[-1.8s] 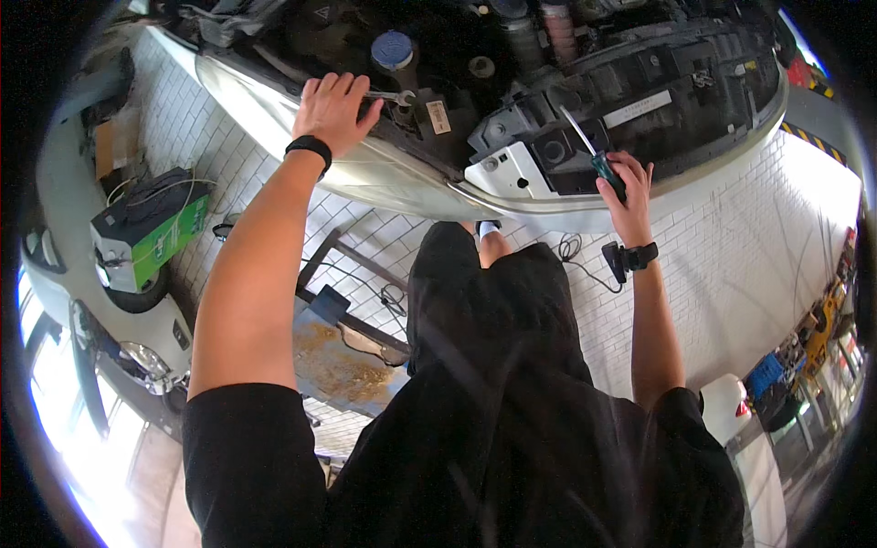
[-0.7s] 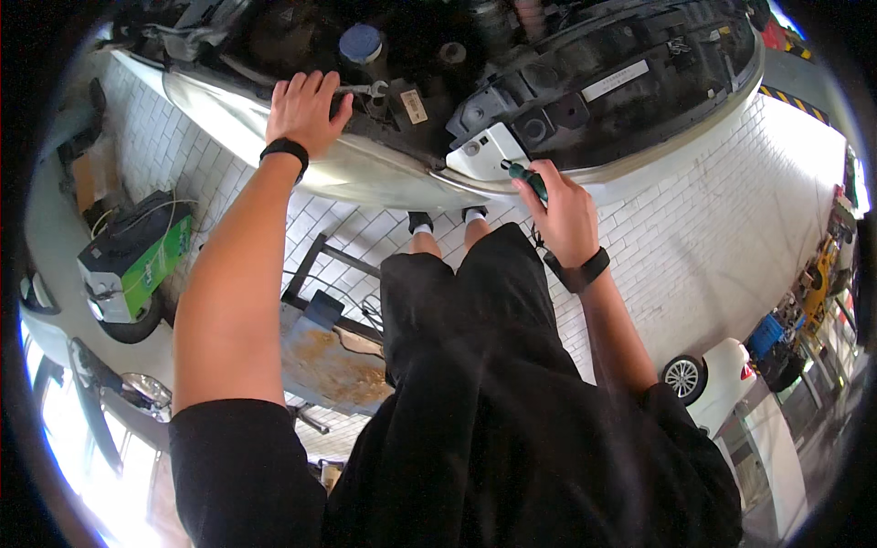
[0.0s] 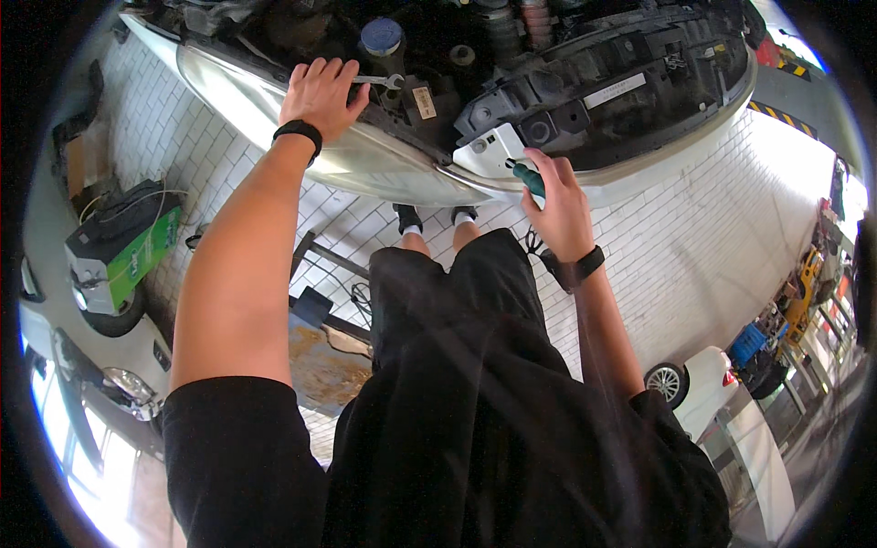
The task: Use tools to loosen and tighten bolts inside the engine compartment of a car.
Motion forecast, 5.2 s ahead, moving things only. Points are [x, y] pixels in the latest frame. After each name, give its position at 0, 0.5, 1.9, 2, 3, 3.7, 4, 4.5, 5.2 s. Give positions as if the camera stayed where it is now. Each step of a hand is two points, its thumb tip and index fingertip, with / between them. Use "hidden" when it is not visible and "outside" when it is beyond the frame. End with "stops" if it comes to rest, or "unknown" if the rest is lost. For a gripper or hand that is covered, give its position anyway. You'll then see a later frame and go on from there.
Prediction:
right hand: [525, 184]/[535, 156] [529, 185]/[539, 166] [524, 171]/[543, 156] [524, 170]/[544, 154] [518, 169]/[536, 153] [519, 162]/[534, 140] [516, 166]/[532, 146] [522, 167]/[532, 150] [513, 167]/[531, 154]

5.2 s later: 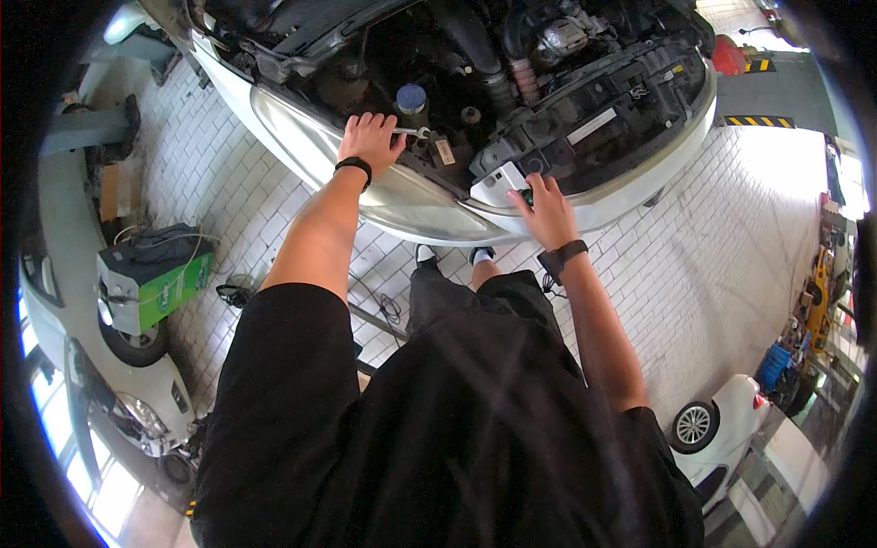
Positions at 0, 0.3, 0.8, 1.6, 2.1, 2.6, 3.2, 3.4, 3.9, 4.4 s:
green-handled screwdriver: [525, 195] [528, 195] [523, 195] [522, 197] [523, 195] [546, 206] [670, 338] [675, 349] [662, 244] [582, 102]
silver combination wrench: [401, 130] [402, 130] [402, 130] [402, 131] [404, 130] [408, 130] [404, 125] [402, 118] [262, 167] [469, 16]
left hand: [402, 134]/[389, 123] [402, 135]/[389, 125] [403, 134]/[390, 124] [402, 136]/[390, 126] [404, 135]/[391, 125] [406, 135]/[393, 125] [402, 131]/[389, 123] [402, 125]/[388, 119] [279, 155]/[274, 176] [490, 39]/[479, 48]
right hand: [516, 193]/[529, 183] [520, 195]/[532, 188] [519, 200]/[532, 181] [519, 200]/[530, 178] [517, 198]/[530, 179] [556, 215]/[563, 197] [676, 347]/[685, 340] [680, 359]/[688, 353] [682, 262]/[689, 246] [602, 92]/[614, 82]

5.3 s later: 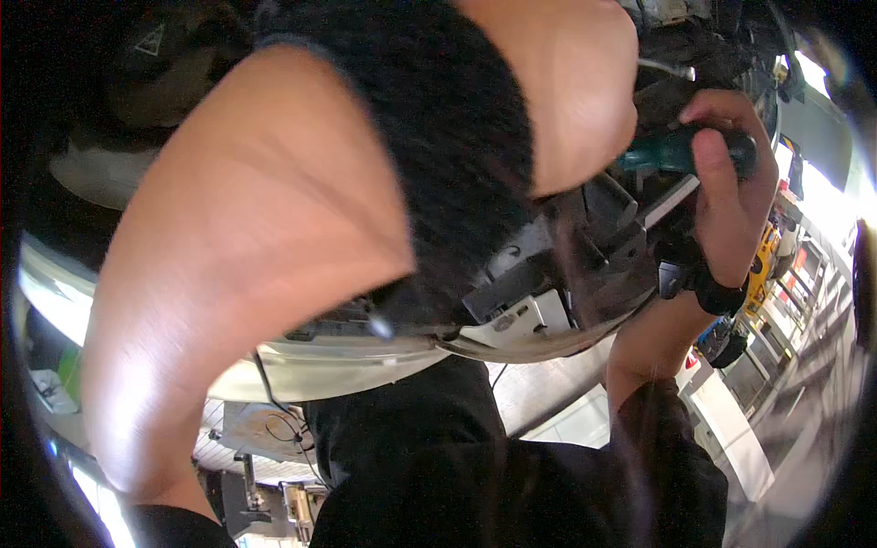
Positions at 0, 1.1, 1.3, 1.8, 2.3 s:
green-handled screwdriver: [644, 155] [585, 166] [581, 166] [574, 166] [562, 171]
silver combination wrench: [655, 64] hidden hidden [631, 16] [641, 9]
left hand: [627, 82]/[555, 56] [644, 100]/[581, 79] [631, 93]/[563, 75] [617, 62]/[531, 48] [631, 34]/[522, 18]
right hand: [695, 131]/[695, 123] [558, 172]/[570, 147] [549, 173]/[567, 147] [544, 170]/[564, 147] [564, 189]/[574, 153]

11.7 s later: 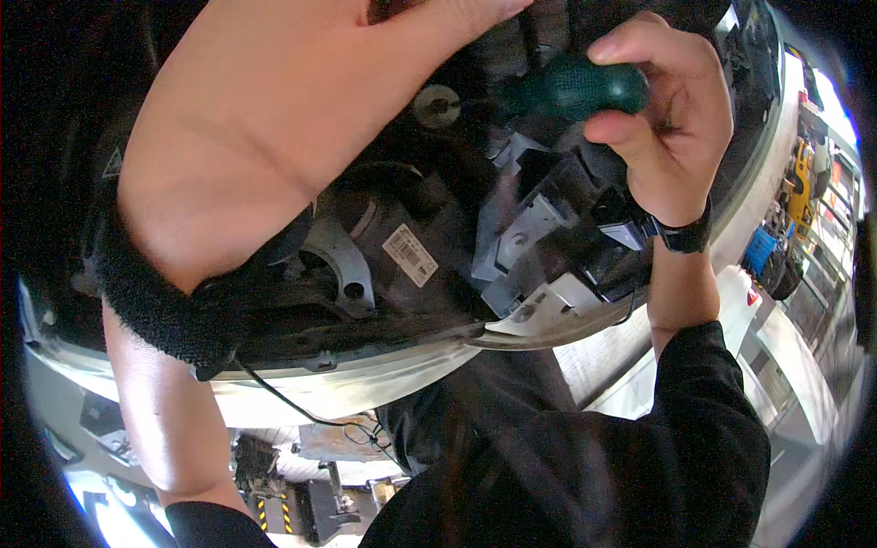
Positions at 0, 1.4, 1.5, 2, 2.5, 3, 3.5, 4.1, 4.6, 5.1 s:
green-handled screwdriver: [541, 92] [530, 70] [531, 70] [528, 68] [544, 91] [523, 99] [546, 97] [509, 102] [534, 107] [549, 118]
silver combination wrench: hidden hidden hidden hidden hidden hidden hidden hidden outside [509, 6]
left hand: outside/[419, 32] outside/[404, 42] outside/[413, 38] outside/[416, 44] outside/[447, 31] outside/[409, 35] outside/[428, 28] outside/[400, 37] [514, 7]/[414, 22] [521, 37]/[437, 46]
right hand: [591, 144]/[618, 48] [586, 53]/[594, 18] [591, 48]/[597, 17] [590, 45]/[596, 15] [582, 91]/[596, 37] [552, 104]/[563, 45] [550, 114]/[564, 39] [537, 122]/[547, 39] [545, 143]/[575, 84] [550, 131]/[560, 66]

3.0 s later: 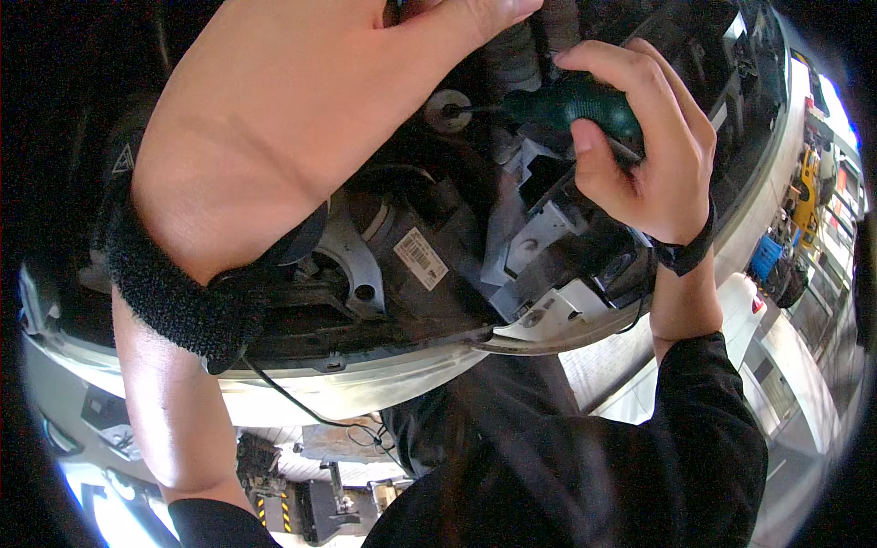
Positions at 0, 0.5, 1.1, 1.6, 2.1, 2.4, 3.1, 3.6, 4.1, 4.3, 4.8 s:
green-handled screwdriver: [541, 107] [562, 106] [527, 110] [551, 115] [564, 126] [574, 131] [571, 133] [568, 138] [606, 103] [607, 151] [621, 175]
silver combination wrench: hidden hidden hidden outside [531, 18] [538, 7] [545, 22] [542, 23] outside [576, 30] [611, 35]
left hand: [547, 4]/[441, 42] [550, 3]/[458, 37] outside/[432, 43] [536, 20]/[442, 29] [541, 49]/[462, 53] [539, 41]/[461, 46] [544, 60]/[470, 56] [543, 59]/[466, 56] [559, 140]/[587, 29] [573, 178]/[569, 105] [571, 192]/[550, 148]
right hand: [568, 113]/[580, 57] [566, 123]/[581, 51] [553, 130]/[565, 51] [560, 150]/[590, 95] [565, 139]/[577, 77] [574, 138]/[585, 87] [568, 159]/[579, 88] [573, 152]/[568, 88] [679, 153]/[683, 91] [605, 228]/[650, 122] [724, 137]/[656, 62]

